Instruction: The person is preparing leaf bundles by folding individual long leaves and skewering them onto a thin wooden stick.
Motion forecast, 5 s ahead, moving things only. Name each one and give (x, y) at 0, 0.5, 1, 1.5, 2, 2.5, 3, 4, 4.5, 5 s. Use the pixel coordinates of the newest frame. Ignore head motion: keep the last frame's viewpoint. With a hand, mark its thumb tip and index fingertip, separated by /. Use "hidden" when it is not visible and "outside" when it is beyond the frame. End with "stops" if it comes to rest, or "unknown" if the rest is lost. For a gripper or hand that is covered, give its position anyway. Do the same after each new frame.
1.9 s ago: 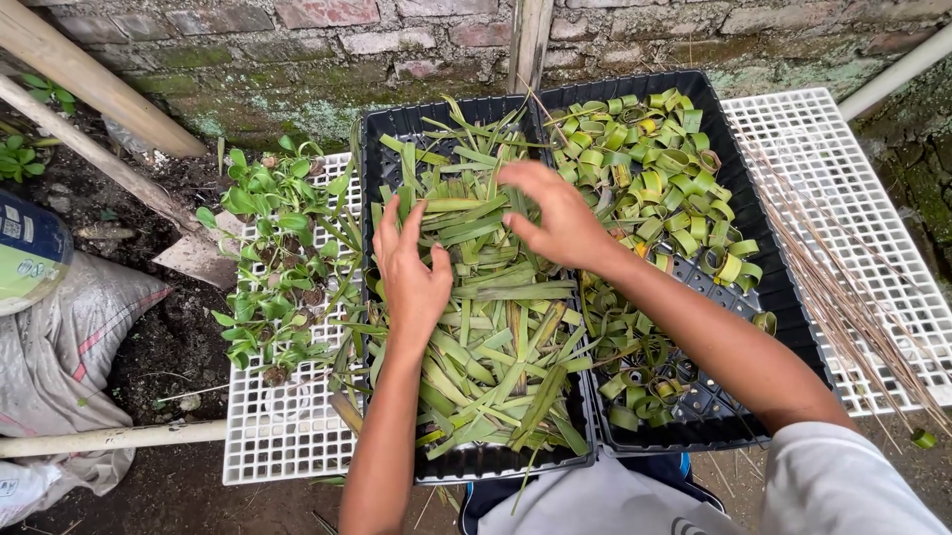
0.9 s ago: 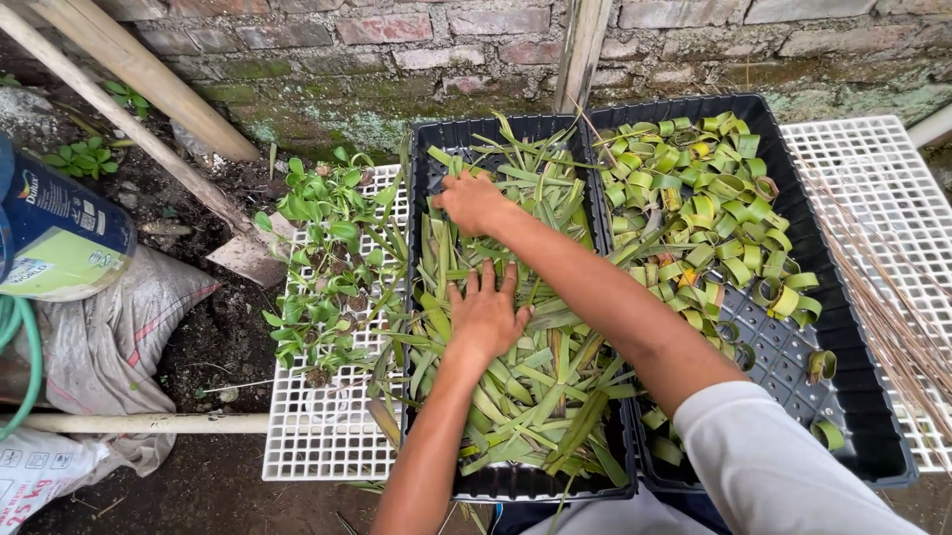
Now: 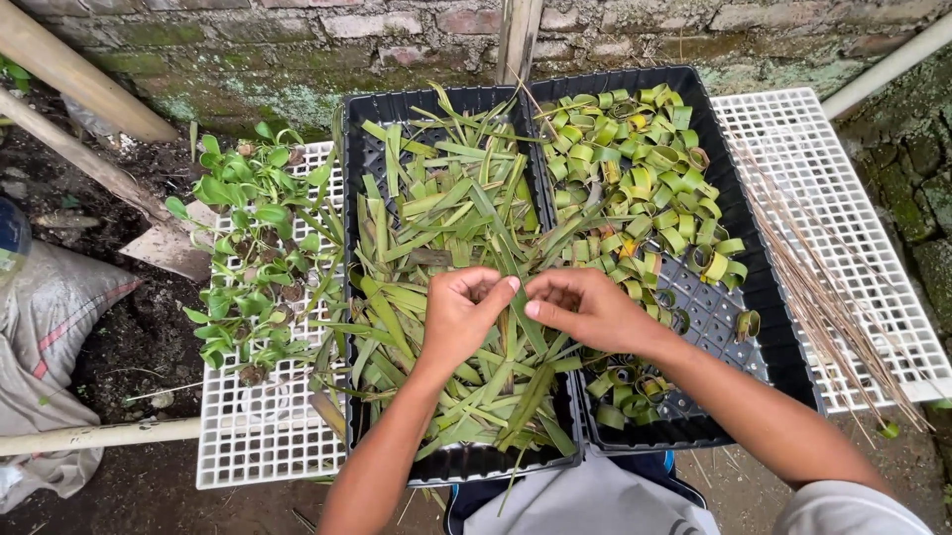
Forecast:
green leaf strip with a tan tip: (393, 159) (393, 159) (371, 186) (378, 149) (527, 271) (514, 284) (519, 283) (546, 300) (539, 298) (552, 310)
left hand: (518, 281)/(514, 300) (523, 300)/(512, 322) (537, 337)/(509, 313) (546, 330)/(503, 331) (431, 254)/(448, 284) (515, 272)/(516, 278) (513, 278)/(510, 269) (528, 296)/(542, 297) (536, 306)/(539, 282) (545, 312)/(562, 290)
right hand: (528, 307)/(518, 303) (496, 212)/(494, 227) (369, 190)/(372, 177) (392, 99)/(394, 102) (554, 210)/(551, 201) (540, 296)/(528, 282) (531, 341)/(516, 348) (547, 318)/(548, 270) (552, 307)/(564, 275) (551, 306)/(571, 268)

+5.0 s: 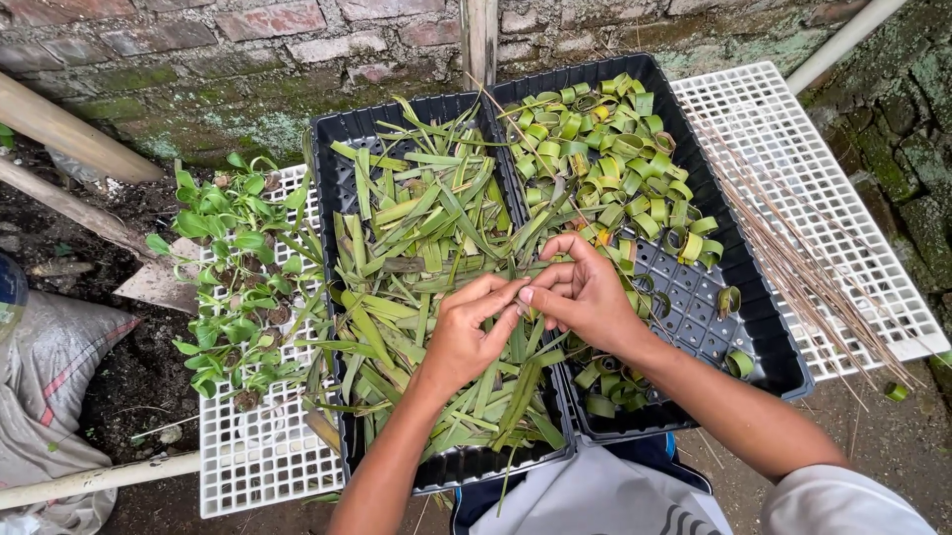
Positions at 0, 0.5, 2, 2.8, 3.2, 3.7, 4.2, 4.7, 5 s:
green leaf strip with a tan tip: (522, 302) (518, 302) (514, 282) (482, 269) stops
thin wooden stick: hidden hidden (565, 193) (596, 220) (635, 273) (730, 222) (816, 293) (752, 315) (767, 321)
left hand: (517, 304)/(531, 281) (504, 295)/(524, 283) (516, 299)/(519, 298) (483, 286)/(487, 278) (483, 289)/(488, 280) (486, 284)/(493, 276) (488, 285)/(494, 276) (487, 287)/(490, 271) (485, 286)/(488, 270)
right hand: (524, 298)/(540, 259) (523, 308)/(530, 271) (531, 296)/(548, 281) (610, 251)/(613, 244) (654, 307)/(657, 293) (727, 262)/(712, 243) (684, 282)/(675, 265) (633, 299)/(627, 298) (630, 300)/(622, 298)

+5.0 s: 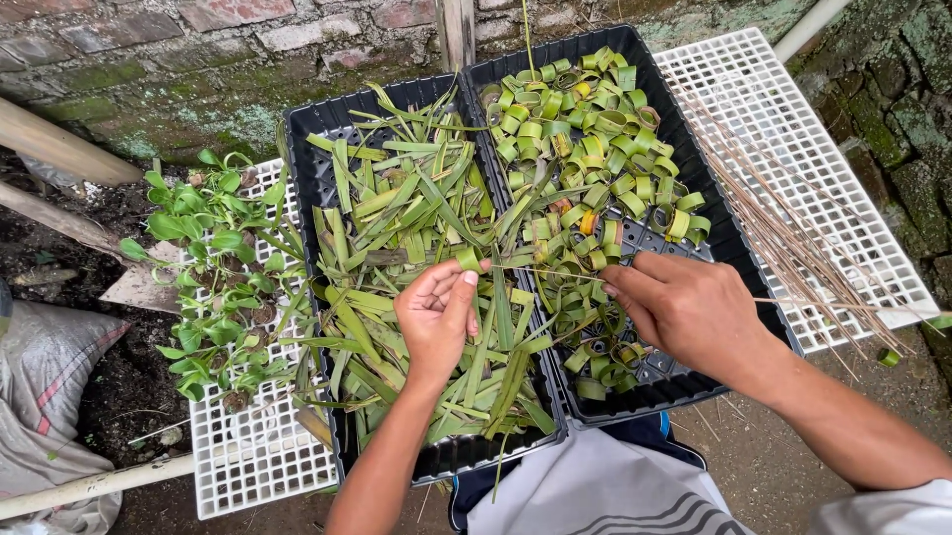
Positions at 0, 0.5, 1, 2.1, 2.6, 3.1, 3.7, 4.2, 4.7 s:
green leaf strip with a tan tip: (467, 259) (512, 280) (509, 279) (508, 288) (519, 291) (508, 288) (535, 313) (490, 274) (501, 280)
thin wooden stick: (756, 299) (732, 321) (721, 329) (714, 324) (729, 327) (725, 326) (731, 337) (733, 316) (721, 314)
left hand: (469, 275)/(471, 258) (510, 297)/(513, 281) (509, 300)/(509, 277) (504, 303)/(512, 288) (516, 306)/(526, 294) (509, 303)/(514, 289) (528, 317)/(542, 323) (501, 294)/(497, 278) (509, 295)/(505, 280)
right hand: (617, 283)/(609, 281) (548, 289)/(538, 290) (535, 297)/(527, 292) (527, 301)/(524, 308) (538, 303)/(532, 311) (531, 299)/(522, 299) (548, 293)/(544, 297) (566, 278)/(560, 280) (554, 292)/(553, 292)

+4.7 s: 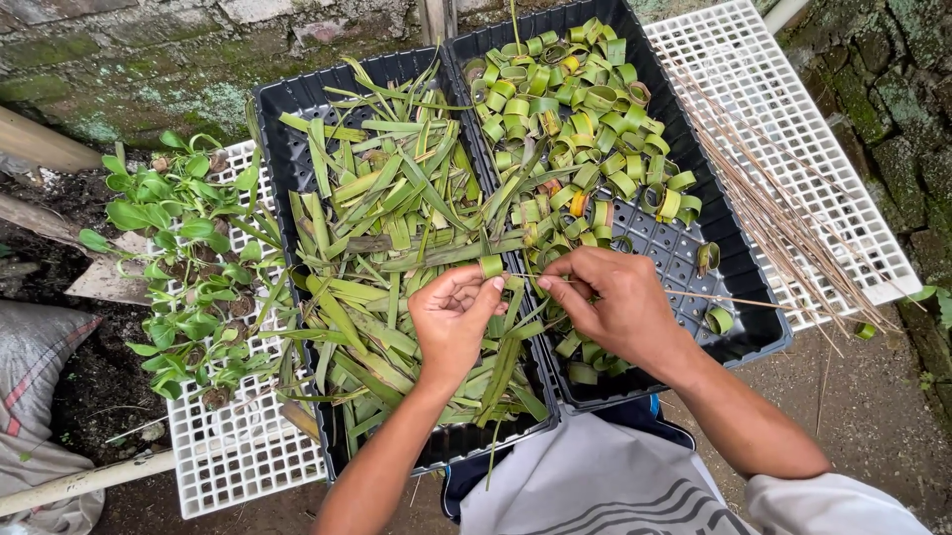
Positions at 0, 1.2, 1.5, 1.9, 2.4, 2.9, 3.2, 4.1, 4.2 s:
green leaf strip with a tan tip: (491, 266) (503, 268) (512, 277) (509, 268) (519, 273) (517, 270) (516, 283) stops
left hand: (500, 282)/(495, 265) (505, 286)/(507, 269) (505, 290)/(515, 280) (505, 288)/(515, 272) (510, 289)/(523, 271) (509, 290)/(511, 279) (509, 296)/(514, 292) stops
right hand: (547, 278)/(545, 277) (531, 283)/(526, 287) (532, 290)/(525, 294) (531, 275)/(522, 277) (538, 279)/(528, 283) (536, 277)/(525, 282) (535, 286)/(524, 291) stops

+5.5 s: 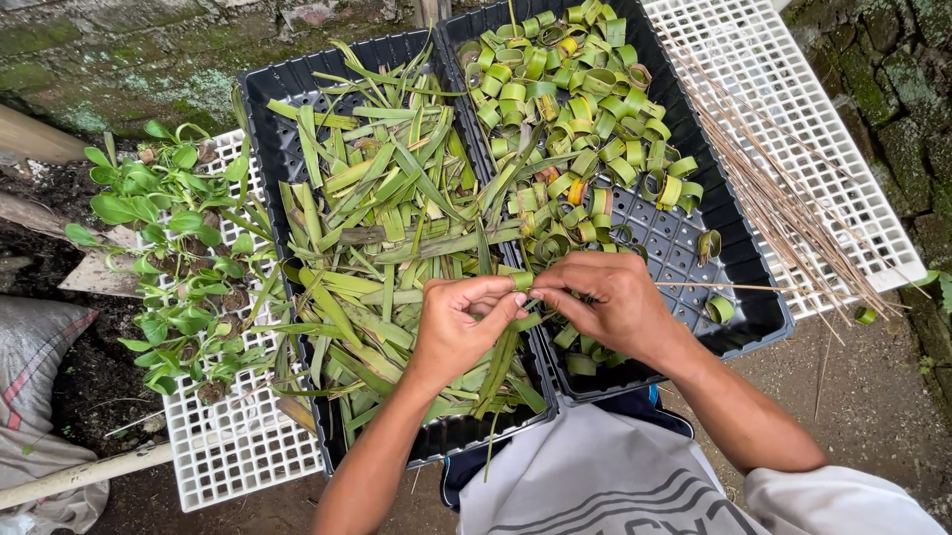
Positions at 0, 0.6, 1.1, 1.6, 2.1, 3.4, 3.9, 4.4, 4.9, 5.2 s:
green leaf strip with a tan tip: (522, 281) (511, 268) (555, 299) hidden hidden hidden hidden hidden hidden hidden
thin wooden stick: (724, 285) (708, 373) (812, 384) (817, 329) (560, 210) stops
long green leaf strip: hidden (306, 152) (306, 152) (306, 152) (306, 152) (306, 152) (306, 152) (292, 154) (394, 256) (388, 247)
left hand: (518, 300)/(526, 287) (511, 279)/(513, 276) (553, 320)/(560, 312) (533, 306)/(519, 231) (286, 213)/(283, 213) (471, 257)/(464, 239) (317, 210)/(309, 220) (293, 150)/(291, 140) (358, 282)/(360, 272) (361, 219)/(357, 210)
right hand: (539, 287)/(528, 288) (567, 316)/(553, 309) (660, 351)/(653, 337) (704, 298)/(685, 272) (597, 366)/(578, 374) (495, 317)/(486, 318) (507, 386)/(487, 355) (528, 371)/(512, 344) (549, 359)/(532, 338) (557, 361)/(540, 344)

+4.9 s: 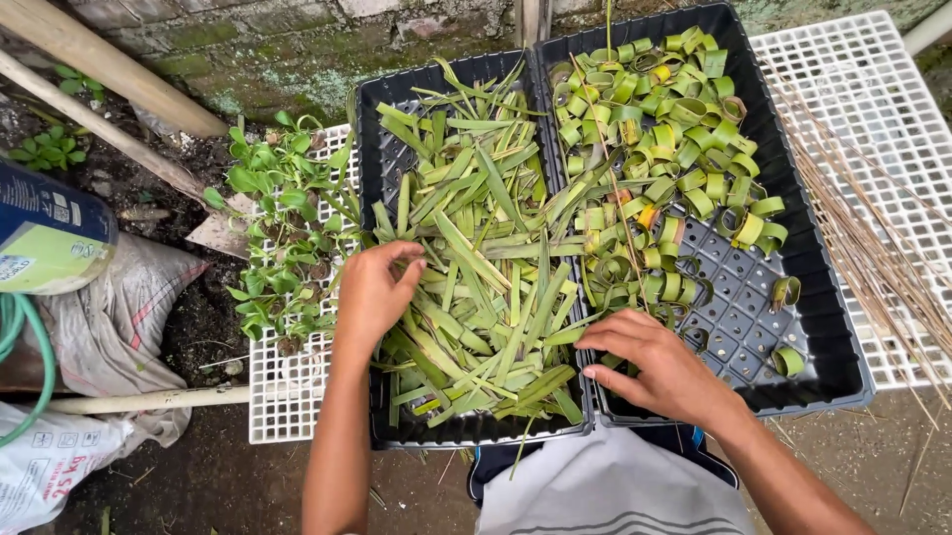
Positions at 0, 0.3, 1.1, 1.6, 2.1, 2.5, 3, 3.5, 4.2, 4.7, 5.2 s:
long green leaf strip: (458, 250) (454, 241) (448, 244) (479, 242) (523, 269) (532, 284) (533, 290) (536, 290) (533, 261) (509, 292) (499, 260)
left hand: (424, 268)/(426, 260) (434, 213)/(432, 204) (447, 232)/(438, 226) (492, 240)/(490, 249) (509, 260)/(519, 241) (514, 272)/(535, 266) (508, 273)/(534, 268) (511, 277)/(530, 269) (427, 236)/(430, 221) (419, 240)/(412, 223) (463, 249)/(463, 232)
right hand: (588, 369)/(574, 347) (595, 373)/(582, 354) (583, 359)/(568, 341) (525, 298)/(506, 296) (528, 284)/(521, 247) (535, 292)/(536, 230) (541, 289)/(535, 226) (552, 285)/(539, 236) (548, 274)/(539, 255) (532, 300)/(521, 299) (527, 287)/(519, 289)

